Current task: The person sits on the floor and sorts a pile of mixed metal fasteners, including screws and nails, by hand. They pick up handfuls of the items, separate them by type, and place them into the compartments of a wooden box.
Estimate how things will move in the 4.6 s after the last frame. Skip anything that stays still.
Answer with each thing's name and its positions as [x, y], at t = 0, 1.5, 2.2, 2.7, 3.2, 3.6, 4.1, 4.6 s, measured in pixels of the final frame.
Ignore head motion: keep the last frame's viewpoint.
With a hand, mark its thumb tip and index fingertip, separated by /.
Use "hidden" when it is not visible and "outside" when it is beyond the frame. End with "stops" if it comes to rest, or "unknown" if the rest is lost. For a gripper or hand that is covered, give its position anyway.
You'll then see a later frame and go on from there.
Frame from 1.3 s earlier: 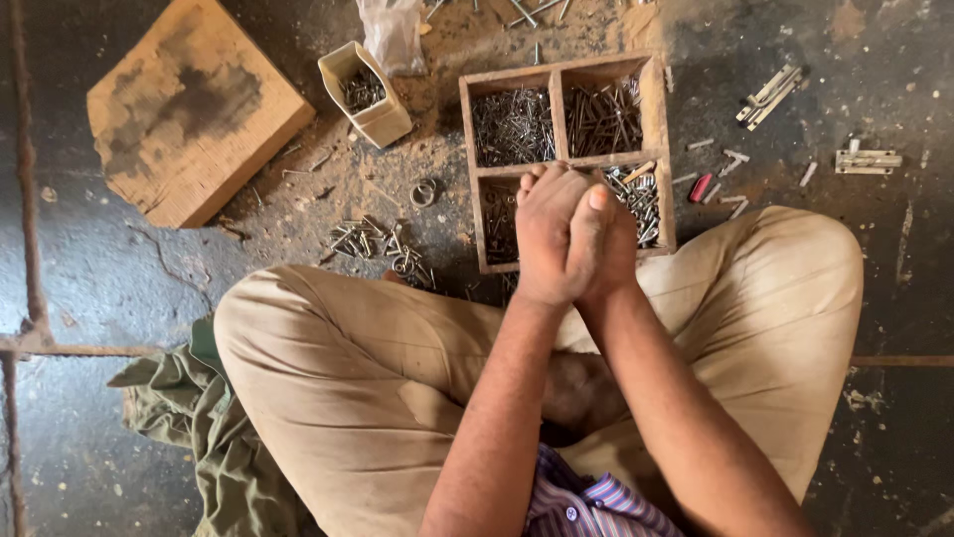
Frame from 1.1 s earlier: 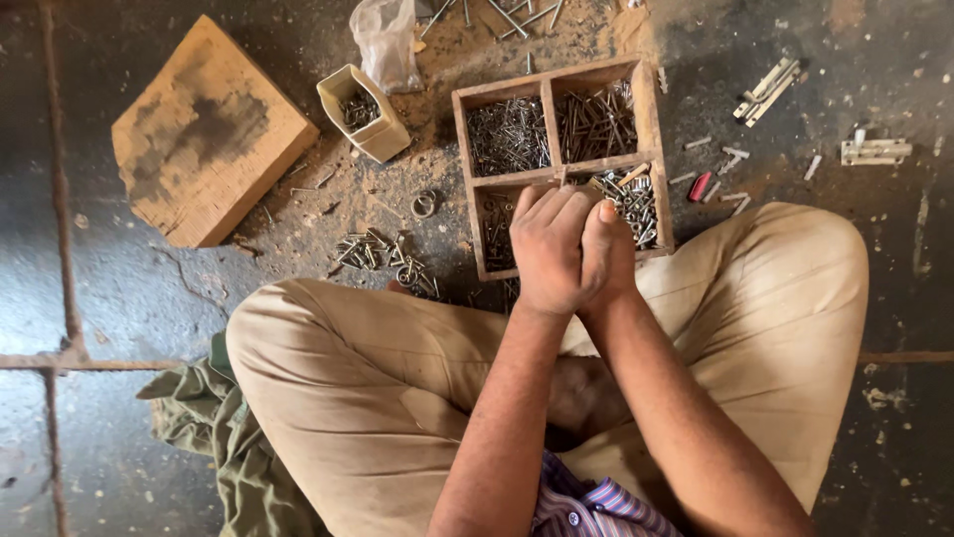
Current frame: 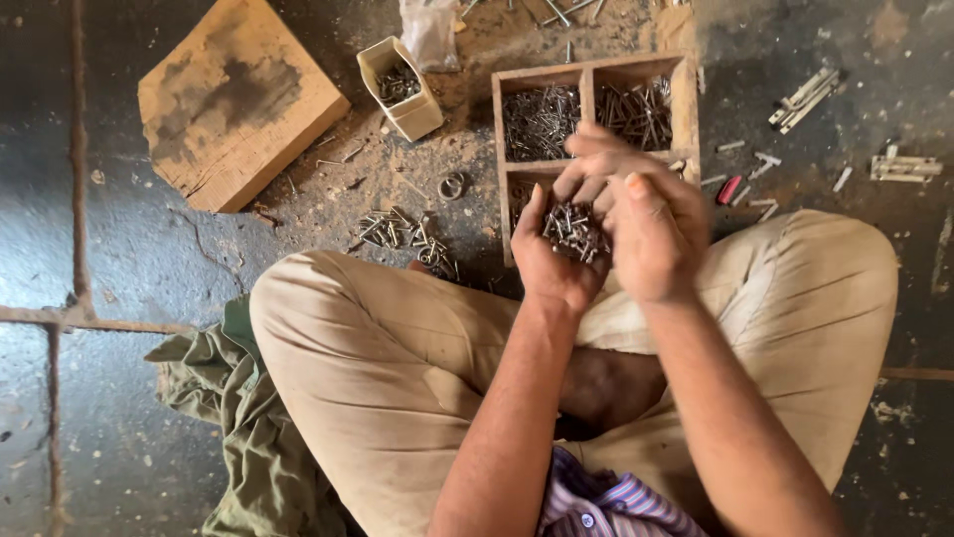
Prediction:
left hand: [536, 190]/[580, 166] [531, 190]/[591, 158] [547, 197]/[602, 161] [549, 195]/[605, 161] [547, 196]/[604, 163] [547, 196]/[606, 166] [547, 206]/[594, 180] [554, 207]/[602, 182]
right hand: [643, 183]/[600, 165] [654, 308]/[655, 279] [609, 249]/[621, 228] [619, 254]/[614, 228] [585, 269]/[585, 233] [605, 290]/[607, 256] [587, 281]/[588, 256] [590, 282]/[590, 246]

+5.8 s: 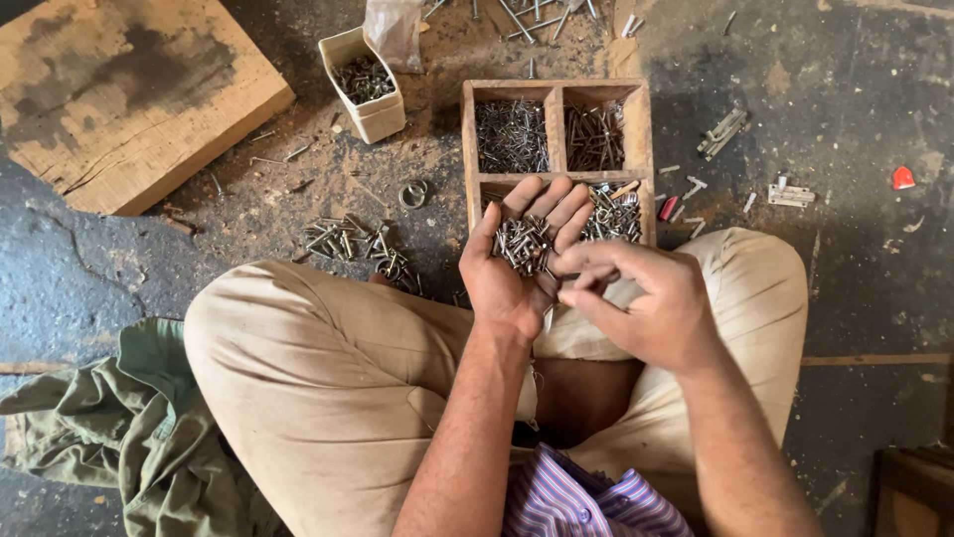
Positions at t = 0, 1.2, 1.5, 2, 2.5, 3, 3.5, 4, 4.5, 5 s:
left hand: [491, 206]/[536, 180] [498, 204]/[546, 177] [498, 206]/[548, 183] [499, 206]/[550, 179] [501, 204]/[552, 182] [498, 206]/[548, 181] [500, 207]/[551, 183] [489, 206]/[537, 180] [500, 210]/[552, 186] [512, 212]/[564, 185]
right hand: [566, 291]/[570, 252] [557, 266]/[562, 240] [552, 285]/[547, 263] [548, 263]/[554, 224] [548, 259]/[539, 235] [570, 276]/[575, 242] [562, 258]/[569, 230] [580, 297]/[580, 279] [564, 247]/[564, 224] [569, 257]/[560, 245]

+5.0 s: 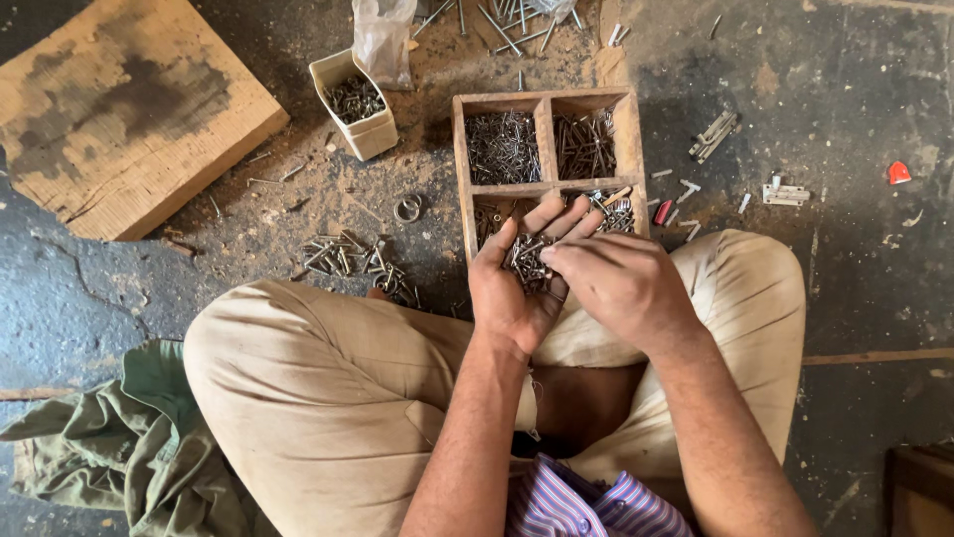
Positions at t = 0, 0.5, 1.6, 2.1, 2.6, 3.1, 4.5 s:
left hand: [509, 221]/[559, 194] [506, 222]/[556, 195] [496, 219]/[544, 195] [493, 219]/[540, 195] [498, 220]/[548, 197] [489, 221]/[535, 198] [484, 220]/[530, 196]
right hand: [566, 265]/[555, 253] [549, 279]/[552, 250] [555, 272]/[562, 253] [558, 302]/[562, 290] [562, 288]/[566, 260] [597, 256]/[600, 240] [603, 238]/[611, 224]

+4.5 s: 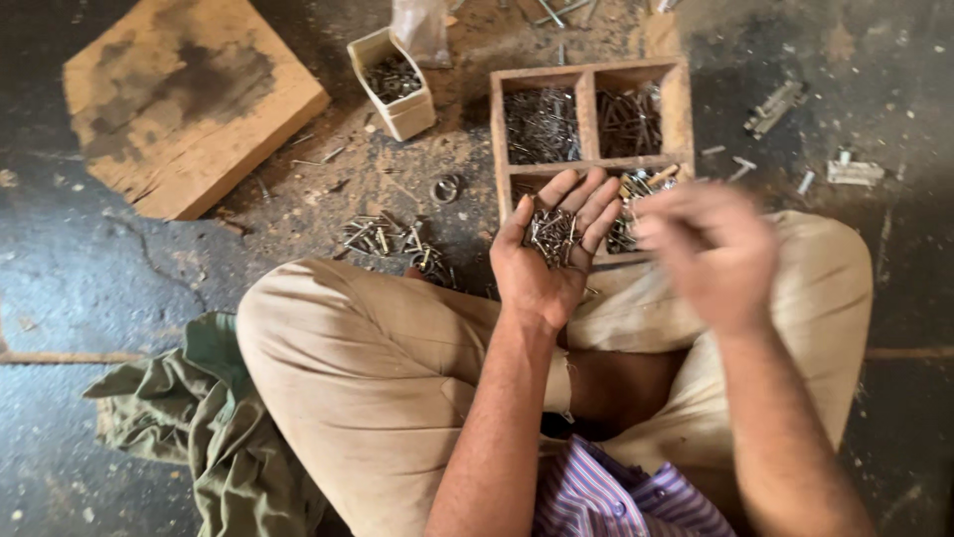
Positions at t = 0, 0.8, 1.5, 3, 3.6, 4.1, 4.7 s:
handful of mixed nails and screws: [550, 236] [564, 236] [569, 246] [567, 244] stops
left hand: [525, 195]/[573, 169] [544, 194]/[596, 172] [549, 204]/[586, 195] [546, 205]/[598, 186] [538, 203]/[591, 176] stops
right hand: [649, 212]/[658, 197] [645, 212]/[641, 187] [602, 213]/[598, 198] [622, 231]/[617, 213] [577, 251]/[588, 237] [565, 256]/[579, 229] [586, 247]/[596, 226]

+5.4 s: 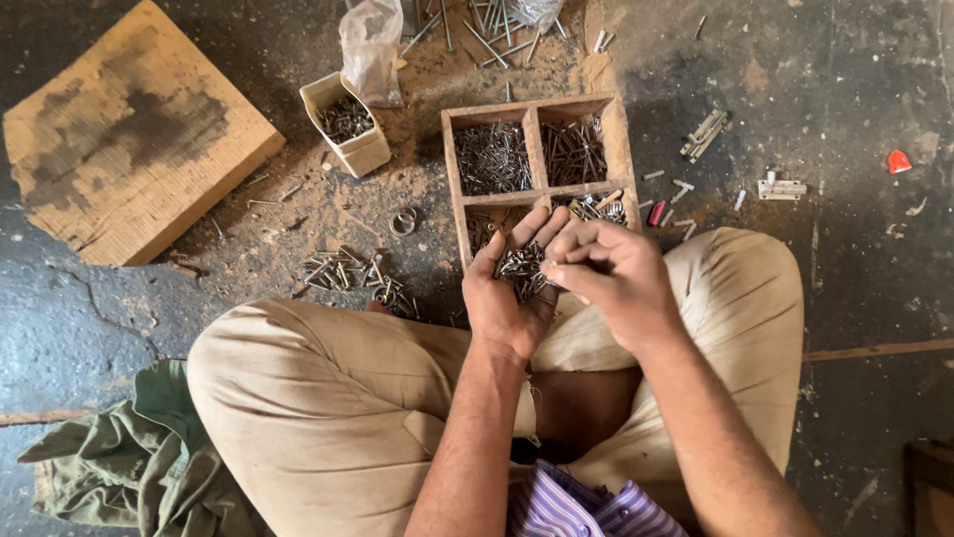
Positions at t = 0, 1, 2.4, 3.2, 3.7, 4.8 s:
left hand: [496, 238]/[542, 208] [492, 235]/[541, 206] [510, 240]/[557, 217] stops
right hand: [557, 276]/[561, 258] [561, 279]/[561, 262] [549, 295]/[542, 268] [552, 300]/[555, 272] [540, 291]/[539, 270] [545, 290]/[542, 263]

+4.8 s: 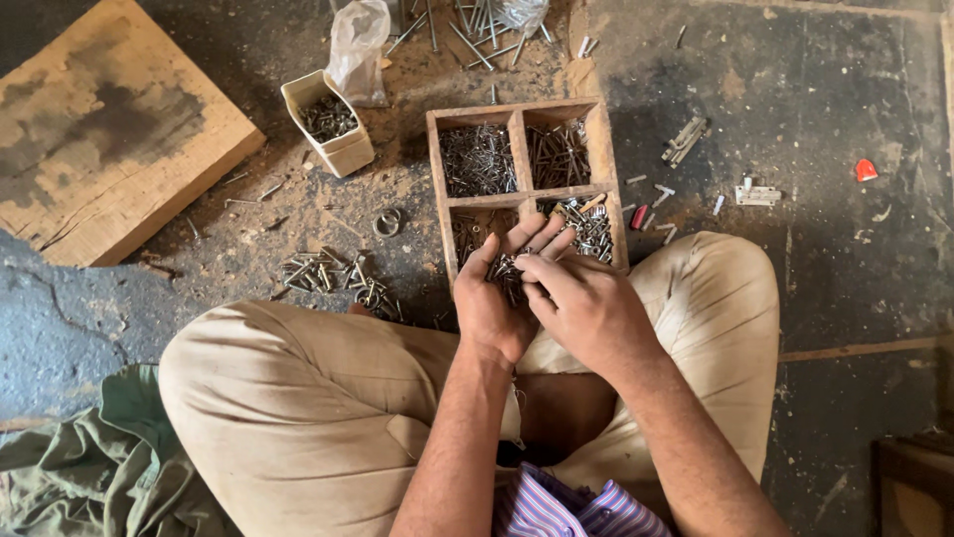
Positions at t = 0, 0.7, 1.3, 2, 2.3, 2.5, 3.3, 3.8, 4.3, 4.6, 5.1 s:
handful of mixed nails and screws: [507, 274] [511, 268] [507, 278] [519, 273] [516, 272] [514, 271] [516, 280] stops
right hand: [529, 288]/[526, 261] [559, 310]/[553, 297] [518, 276]/[514, 256] [554, 271]/[555, 258] [553, 273]/[547, 263] [557, 273]/[550, 266] [528, 267]/[528, 246] [553, 262]/[557, 247] [564, 275]/[579, 247] [581, 261]/[588, 241] [545, 297]/[551, 278]

